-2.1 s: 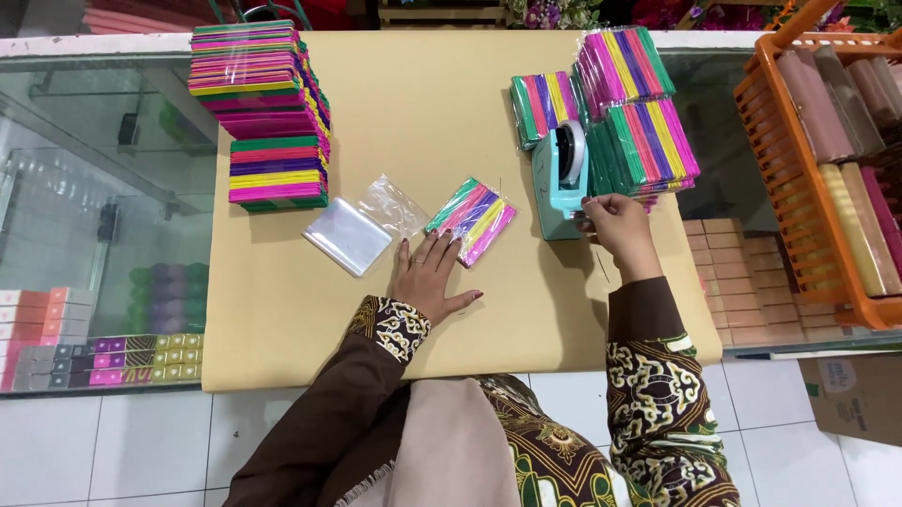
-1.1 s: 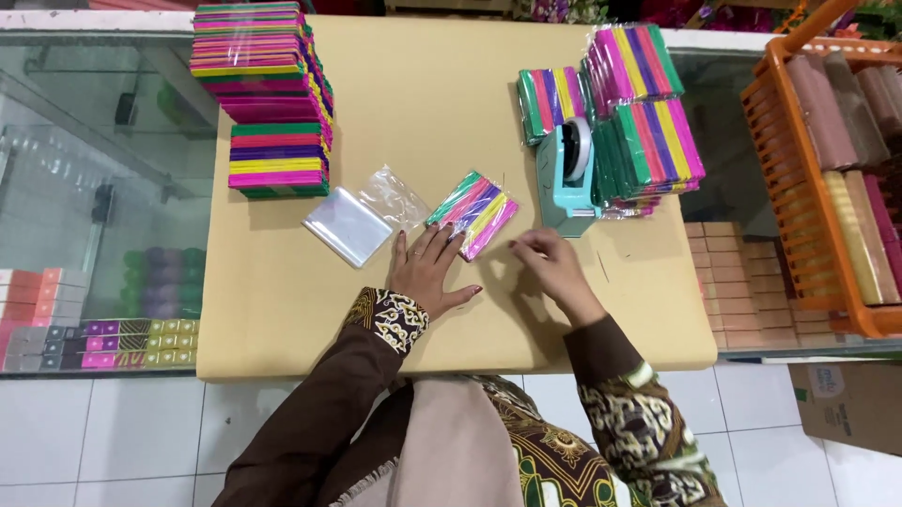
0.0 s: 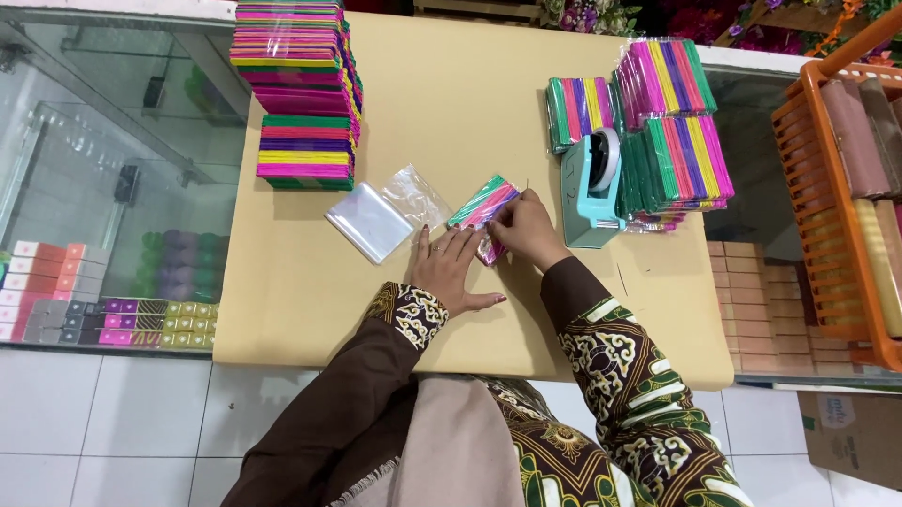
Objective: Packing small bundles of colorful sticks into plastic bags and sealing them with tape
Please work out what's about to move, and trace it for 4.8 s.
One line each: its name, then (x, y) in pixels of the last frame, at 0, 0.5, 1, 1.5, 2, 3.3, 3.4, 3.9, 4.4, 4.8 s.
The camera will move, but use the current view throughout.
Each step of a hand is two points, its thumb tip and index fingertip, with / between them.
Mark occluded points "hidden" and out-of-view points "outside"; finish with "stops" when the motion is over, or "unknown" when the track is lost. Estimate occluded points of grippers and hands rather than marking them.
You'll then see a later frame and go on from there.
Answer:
left hand: (502, 296)/(483, 231) (510, 281)/(482, 220) (496, 310)/(475, 252) (495, 310)/(479, 254) (494, 308)/(480, 256) (495, 311)/(488, 258) (496, 311)/(488, 259) (496, 315)/(486, 256) (497, 317)/(487, 255) (509, 299)/(490, 234)
right hand: (493, 225)/(498, 224) (505, 245)/(511, 221) (604, 230)/(608, 222) (617, 218)/(616, 214) (616, 211)/(613, 214) (502, 246)/(500, 244) (502, 246)/(503, 245) (502, 245)/(506, 247) (499, 244)/(519, 242) (510, 275)/(514, 245)

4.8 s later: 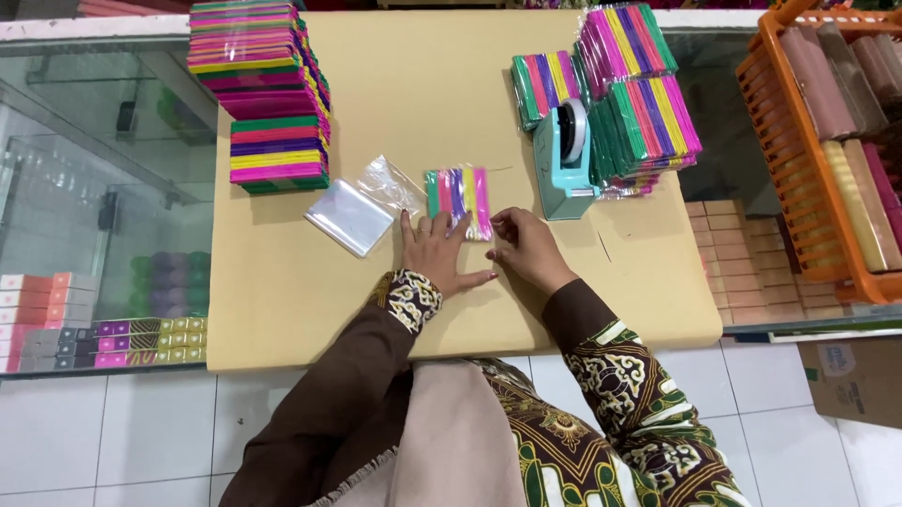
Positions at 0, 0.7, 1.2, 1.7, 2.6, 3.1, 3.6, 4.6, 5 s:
bundle of colorful sticks in a clear plastic bag: (458, 204) (465, 225) (453, 219) (450, 218) (449, 217) (450, 216) (450, 219) (459, 222) (449, 191)
left hand: (494, 277)/(469, 215) (477, 301)/(471, 241) (489, 297)/(481, 236) (489, 298)/(481, 238) (488, 303)/(472, 252) (488, 303)/(471, 252) (487, 298)/(467, 227) (478, 294)/(451, 225) (437, 214)/(436, 197)
right hand: (493, 254)/(495, 224) (594, 184)/(594, 182) (588, 179)/(588, 180) (560, 218)/(559, 222) (481, 237)/(484, 218) (470, 237)/(484, 225) (483, 246)/(497, 245) (475, 229)/(493, 219) (515, 194)/(508, 181)

